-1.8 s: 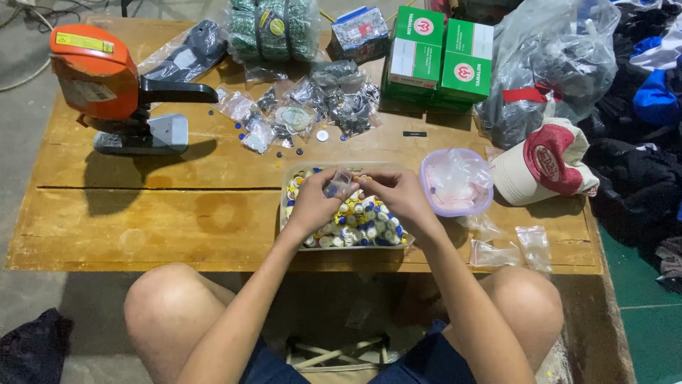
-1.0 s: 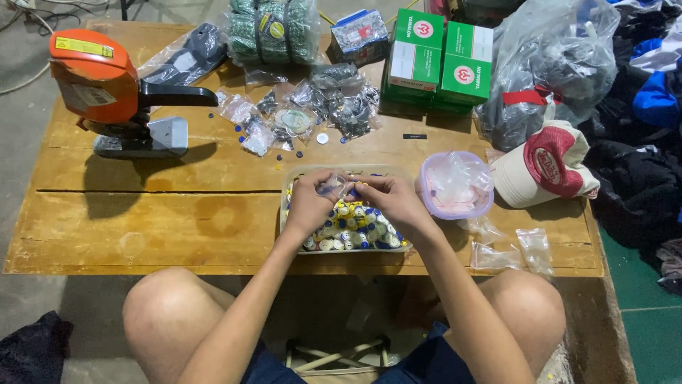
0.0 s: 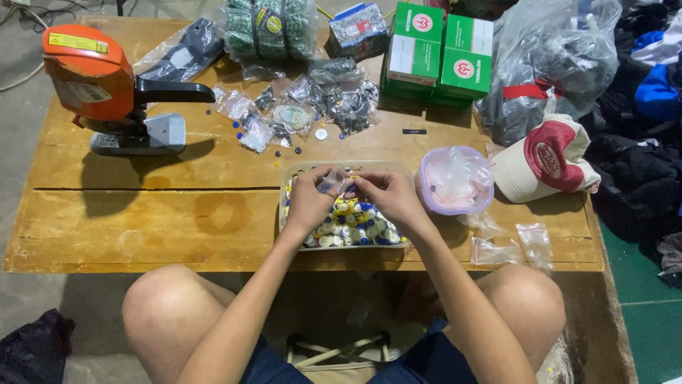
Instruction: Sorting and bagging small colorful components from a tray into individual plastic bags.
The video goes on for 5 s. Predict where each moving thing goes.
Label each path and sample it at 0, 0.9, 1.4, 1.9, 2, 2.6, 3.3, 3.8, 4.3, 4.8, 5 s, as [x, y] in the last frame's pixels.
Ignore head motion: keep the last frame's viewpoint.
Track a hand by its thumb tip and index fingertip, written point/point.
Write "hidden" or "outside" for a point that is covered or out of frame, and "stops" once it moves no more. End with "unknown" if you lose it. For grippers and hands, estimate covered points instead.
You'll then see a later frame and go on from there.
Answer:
small clear plastic bag with blue buttons: [335, 182] [334, 187] [336, 188] [338, 195] [339, 196] [340, 196] [351, 196] [347, 187] [356, 197] [354, 196] [349, 192]
left hand: [347, 181]/[349, 172] [344, 189]/[345, 177] [344, 190]/[346, 178] [340, 202]/[345, 189] [344, 202]/[346, 189] [345, 202]/[348, 190] [363, 197]/[369, 182] [371, 199]/[364, 172] [365, 211]/[362, 198] [370, 204]/[362, 197] [365, 197]/[363, 193]
right hand: [351, 179]/[346, 171] [372, 191]/[362, 191] [367, 214]/[363, 211] [365, 194]/[360, 192] [364, 197]/[357, 193] [362, 209]/[362, 204] [380, 188]/[364, 188] [379, 195]/[361, 182] [376, 202]/[362, 173] [373, 195]/[361, 172] [377, 186]/[375, 171]

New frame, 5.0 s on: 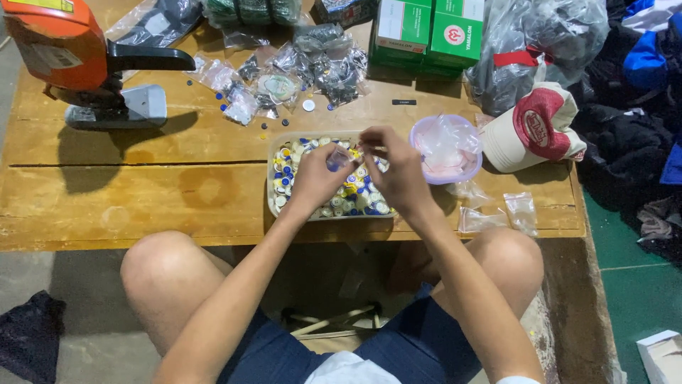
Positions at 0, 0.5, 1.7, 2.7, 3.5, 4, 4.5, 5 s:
small clear plastic bag with blue buttons: [338, 160] [338, 160] [339, 165] [345, 174] [336, 164] [338, 158] [329, 155] [340, 161]
left hand: [354, 165]/[351, 161] [358, 166]/[337, 165] [351, 177]/[341, 161] [342, 187]/[347, 174] [336, 173]/[338, 158] [345, 159]/[342, 159] [345, 158]/[337, 149] [345, 173]/[341, 166]
right hand: [366, 152]/[362, 136] [388, 182]/[385, 181] [358, 187]/[355, 179] [370, 183]/[367, 179] [365, 190]/[358, 187] [348, 168]/[351, 158] [367, 163]/[357, 145] [357, 160]/[341, 146]

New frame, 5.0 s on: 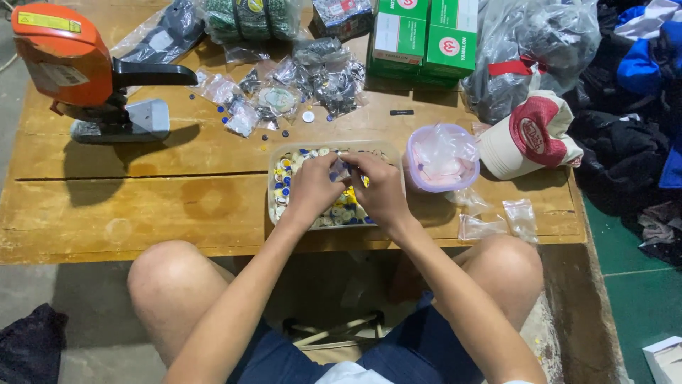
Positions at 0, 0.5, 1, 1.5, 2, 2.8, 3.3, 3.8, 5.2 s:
small clear plastic bag with blue buttons: [339, 170] [307, 155] [329, 175] [367, 200] [351, 190] [345, 177] [336, 164] [328, 156] [336, 168]
left hand: [344, 182]/[340, 174] [323, 141]/[321, 151] [337, 189]/[335, 168] [362, 208]/[370, 194] [353, 201]/[356, 183] [351, 186]/[351, 172] [350, 169]/[347, 159] [350, 157]/[345, 152] [344, 174]/[348, 164]
right hand: [356, 168]/[340, 155] [363, 184]/[360, 175] [381, 206]/[375, 195] [391, 204]/[381, 192] [375, 212]/[374, 198] [358, 190]/[352, 183] [355, 164]/[350, 159] [356, 164]/[348, 159] [352, 170]/[351, 152]

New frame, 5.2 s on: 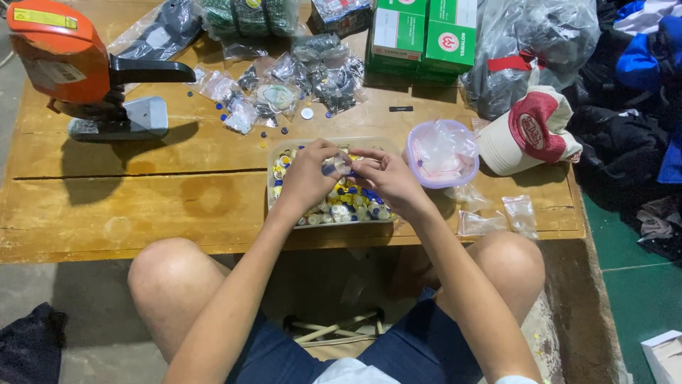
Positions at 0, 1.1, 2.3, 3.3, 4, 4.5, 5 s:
small clear plastic bag with blue buttons: [336, 165] [331, 161] [345, 168] [320, 148] [334, 159] stops
left hand: [343, 171]/[348, 161] [344, 170]/[337, 160] [349, 182]/[348, 172] [342, 136]/[331, 139] [354, 163]/[354, 154] [355, 159]/[352, 152] [355, 155]/[351, 151]
right hand: [351, 166]/[350, 149] [370, 162]/[360, 142] [359, 171]/[349, 140] [367, 199]/[364, 194] [356, 168]/[359, 155] [359, 160]/[356, 148] [356, 160]/[357, 149]

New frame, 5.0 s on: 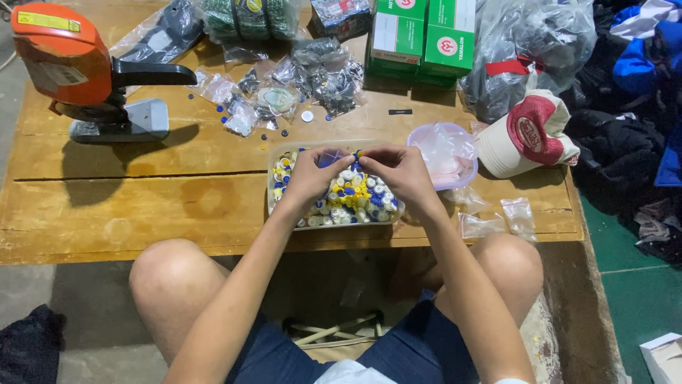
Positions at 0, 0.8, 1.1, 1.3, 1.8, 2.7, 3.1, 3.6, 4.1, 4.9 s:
small clear plastic bag with blue buttons: [330, 159] [328, 158] [328, 157] [333, 161] [331, 161] [337, 163] [334, 171] [336, 173] [333, 169] [343, 172]
left hand: [355, 157]/[352, 153] [351, 154]/[349, 148] [353, 156]/[350, 149] [354, 161]/[353, 154] [352, 162]/[350, 156] [354, 170]/[350, 162] [341, 181]/[336, 170] [345, 181]/[338, 170] [347, 177]/[339, 168] [347, 186]/[350, 167]
right hand: [357, 163]/[358, 151] [360, 160]/[361, 148] [359, 161]/[362, 149] [352, 168]/[354, 153] [364, 161]/[360, 147] [361, 166]/[357, 156] [357, 198]/[345, 186] [354, 202]/[346, 192] [358, 173]/[354, 163] [358, 175]/[343, 157]

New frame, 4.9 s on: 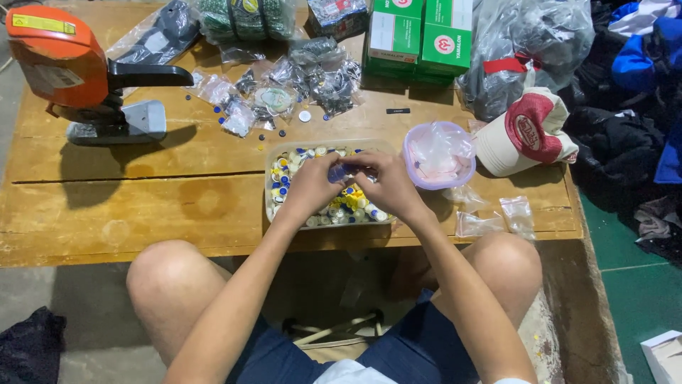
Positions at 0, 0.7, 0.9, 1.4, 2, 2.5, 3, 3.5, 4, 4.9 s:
small clear plastic bag with blue buttons: [340, 172] [335, 169] [335, 170] [339, 168] [312, 144] [308, 154] [303, 149] [308, 149] [345, 176] [347, 190]
left hand: [344, 186]/[347, 166] [350, 186]/[347, 159] [351, 185]/[348, 158] [355, 173]/[358, 168] [330, 136]/[328, 133] [305, 125]/[305, 129] [323, 141]/[307, 137] [333, 142]/[314, 142] [367, 194]/[355, 174] [349, 198]/[352, 182]
right hand: [355, 175]/[340, 157] [347, 175]/[333, 154] [337, 178]/[327, 148] [352, 169]/[341, 144] [361, 161]/[363, 154] [370, 182]/[372, 179] [371, 184]/[372, 183] [374, 166]/[369, 156] [369, 185]/[369, 177] [376, 182]/[376, 187]

